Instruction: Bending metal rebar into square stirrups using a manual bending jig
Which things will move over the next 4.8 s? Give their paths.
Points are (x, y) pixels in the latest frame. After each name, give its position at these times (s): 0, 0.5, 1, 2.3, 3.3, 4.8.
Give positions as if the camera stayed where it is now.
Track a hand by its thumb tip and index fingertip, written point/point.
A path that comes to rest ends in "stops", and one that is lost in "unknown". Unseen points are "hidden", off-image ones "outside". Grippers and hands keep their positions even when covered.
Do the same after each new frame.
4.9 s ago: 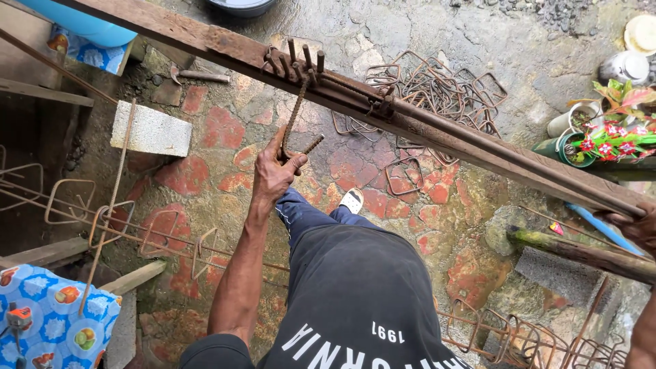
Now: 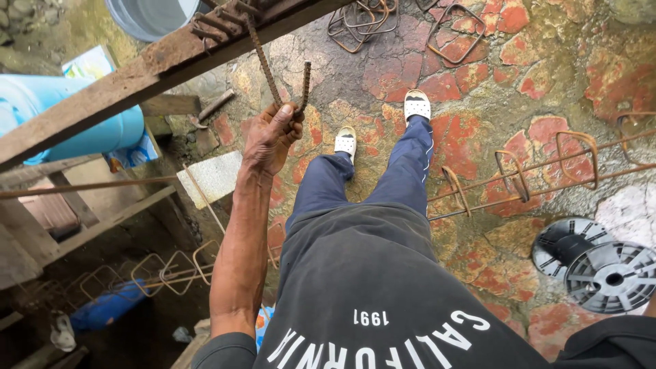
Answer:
hooked ribbed steel rebar: (265, 67) (272, 52) (266, 53) (270, 67) stops
long rusty steel pipe: hidden hidden (585, 130) (406, 145) (421, 219) hidden
left hand: (290, 107)/(294, 107) (293, 100)/(298, 99) (269, 110)/(280, 106) (288, 119)/(295, 117) (284, 118)/(293, 115) (262, 162)/(272, 166)

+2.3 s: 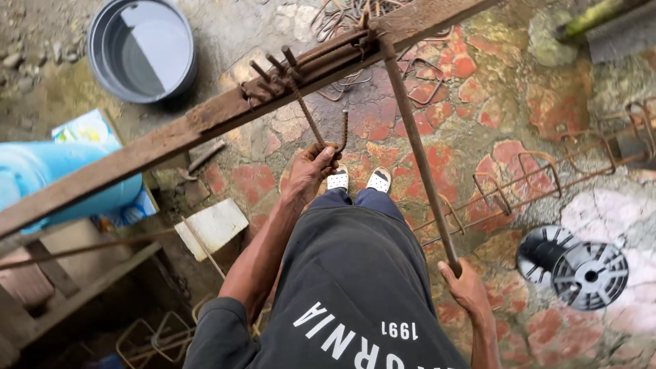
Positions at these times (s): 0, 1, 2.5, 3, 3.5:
long rusty steel pipe: (421, 164) (435, 232) hidden hidden (458, 240)
left hand: (332, 148)/(334, 146) (325, 148)/(329, 145) (289, 194)/(296, 197) (298, 166)/(320, 165) (291, 127)/(320, 129)
right hand: (439, 262)/(446, 269) (444, 288)/(447, 287) unknown

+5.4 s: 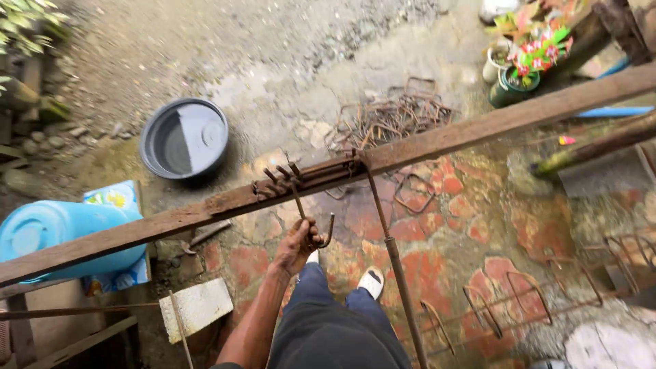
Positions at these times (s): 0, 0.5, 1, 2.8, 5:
hooked ribbed steel rebar: (298, 201) (300, 199) (307, 197) (300, 200) (295, 225)
long rusty steel pipe: hidden hidden (408, 253) (448, 266) hidden
left hand: (304, 222)/(312, 221) (307, 227)/(313, 222) (310, 228)/(316, 225) (268, 179)/(302, 179) (293, 216)/(302, 211)

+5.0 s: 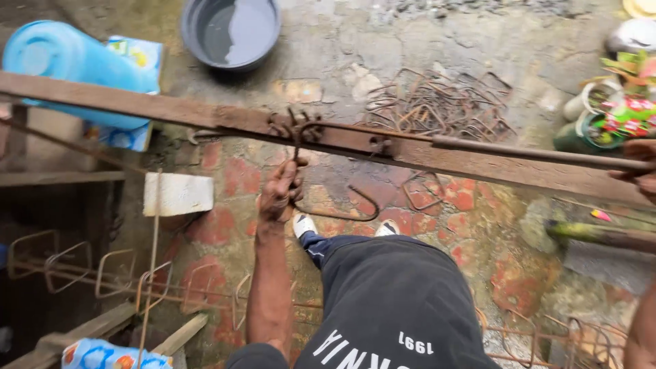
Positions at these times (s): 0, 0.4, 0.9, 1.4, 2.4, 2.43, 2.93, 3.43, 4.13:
hooked ribbed steel rebar: (295, 169) (309, 163) (313, 165) (304, 168) (308, 166) (308, 165) (306, 165) (309, 163) (311, 161)
long rusty steel pipe: hidden (542, 165) (520, 161) (510, 163) (532, 166) (532, 168) (546, 171) (558, 173) (543, 173)
left hand: (295, 162)/(307, 161) (309, 164)/(318, 160) (314, 166)/(322, 171) (302, 168)/(308, 179) (306, 165)/(310, 178) (307, 165)/(310, 178) (307, 164)/(309, 178) (310, 165)/(312, 178) (313, 163)/(315, 177)

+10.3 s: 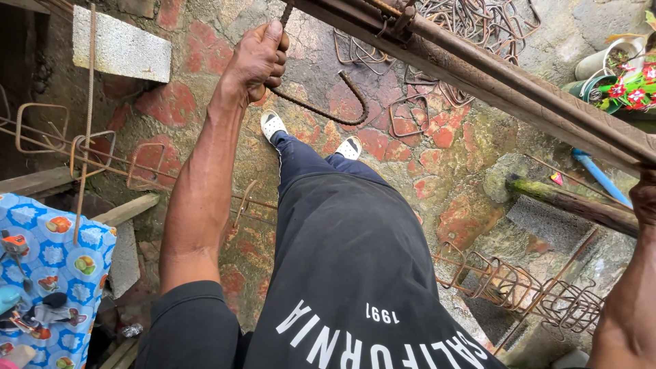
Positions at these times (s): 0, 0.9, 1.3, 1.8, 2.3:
hooked ribbed steel rebar: (279, 46) (281, 36) (277, 29) (276, 29) (271, 23)
left hand: (282, 20)/(283, 45) (280, 20)/(285, 44) (277, 20)/(278, 44) (277, 20)/(279, 43) (268, 22)/(269, 37)

